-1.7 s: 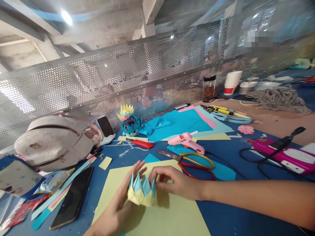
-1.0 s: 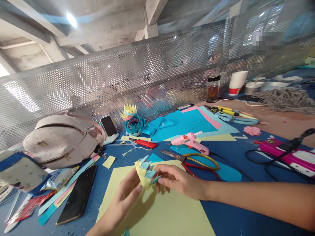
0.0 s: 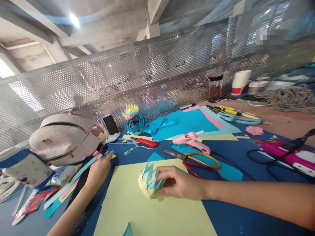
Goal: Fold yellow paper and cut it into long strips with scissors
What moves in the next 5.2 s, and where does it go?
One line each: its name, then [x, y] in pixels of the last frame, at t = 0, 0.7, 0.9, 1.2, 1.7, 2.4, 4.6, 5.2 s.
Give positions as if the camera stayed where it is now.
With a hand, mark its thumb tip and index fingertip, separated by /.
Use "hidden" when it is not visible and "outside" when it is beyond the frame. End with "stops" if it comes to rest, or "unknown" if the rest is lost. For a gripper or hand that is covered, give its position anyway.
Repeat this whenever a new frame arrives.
yellow and blue origami crown: [150, 182] [150, 205] [149, 198] [151, 178] [150, 181] [149, 179] [153, 182] [153, 181]
small yellow paper rectangle: [113, 157] [119, 156] [125, 170] [123, 195] [122, 213] [128, 210] [103, 188] [112, 143]
light blue paper triangle: [128, 230] [128, 230] [128, 230] [128, 230] [128, 230] hidden [107, 178] [119, 139]
left hand: [109, 161]/[114, 152] [122, 158]/[123, 149] [126, 166]/[129, 167] [133, 217]/[136, 210] outside/[134, 226] outside [109, 178]/[101, 183] [113, 140]/[112, 137]
right hand: [157, 196]/[152, 192] [166, 224]/[161, 219] [164, 217]/[159, 212] [158, 191]/[156, 190] [158, 194]/[155, 193] [158, 192]/[155, 191] [165, 199]/[159, 194] [164, 199]/[159, 193]

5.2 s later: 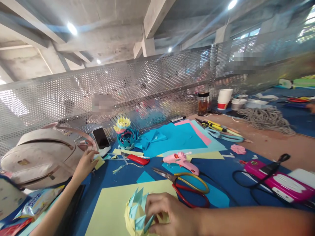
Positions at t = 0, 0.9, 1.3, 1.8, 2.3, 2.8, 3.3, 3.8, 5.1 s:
yellow and blue origami crown: [138, 214] [135, 178] [119, 133] [119, 111] [124, 115] [117, 114] hidden hidden [115, 118]
left hand: [100, 158]/[100, 154] [134, 187]/[136, 158] [122, 135]/[113, 119] [123, 113]/[114, 106] [127, 116]/[122, 108] [121, 116]/[116, 109] unknown
right hand: outside/[144, 229] [152, 196]/[147, 174] [154, 215]/[149, 233] [161, 223]/outside [162, 225]/outside [162, 226]/outside [163, 228]/outside [162, 228]/outside outside

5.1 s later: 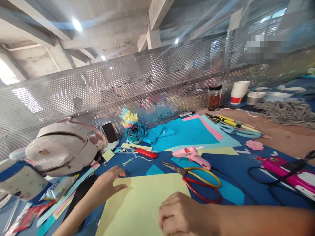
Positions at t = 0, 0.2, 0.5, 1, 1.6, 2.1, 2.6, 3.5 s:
large yellow paper sheet: [147, 205] [147, 205] [147, 205] [147, 205] [147, 205] [147, 205] [149, 208] [147, 223]
pink hot glue gun: [191, 154] [191, 154] [191, 154] [200, 147] [210, 139] stops
scissors with red and yellow handles: [192, 178] [192, 178] [192, 178] [192, 178] [192, 178] [192, 178] [192, 178] [183, 161]
left hand: [127, 183]/[126, 177] [120, 193]/[121, 181] [120, 193]/[123, 182] [116, 197]/[121, 188] [119, 198]/[126, 179] [119, 200]/[126, 178] [128, 201]/[128, 179] [122, 186]/[127, 173]
right hand: [169, 234]/outside [179, 225]/[174, 231] [202, 179]/[208, 185] unknown

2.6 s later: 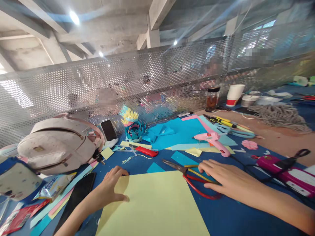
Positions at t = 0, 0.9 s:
large yellow paper sheet: [153, 205] [153, 220]
scissors with red and yellow handles: [192, 174] [185, 159]
left hand: [129, 198]/[129, 177] [124, 183]/[129, 170]
right hand: [203, 180]/[203, 174] [178, 163]/[177, 160]

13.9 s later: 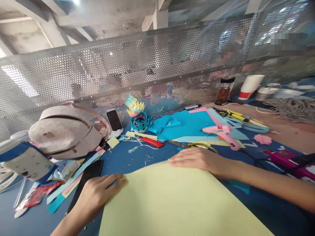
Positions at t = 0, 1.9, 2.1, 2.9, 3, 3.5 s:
large yellow paper sheet: [170, 202] [210, 202] [208, 201] [214, 212] [214, 214] [195, 212]
bright blue folded paper piece: [113, 183] [124, 159] stops
left hand: [116, 187]/[126, 180] [157, 184]/[156, 175] [153, 175]/[156, 176] [171, 218]/[185, 200] outside/[186, 219] [163, 228]/[176, 215]
right hand: [184, 173]/[168, 167] [215, 173]/[196, 165] [237, 162]/[210, 157] unknown

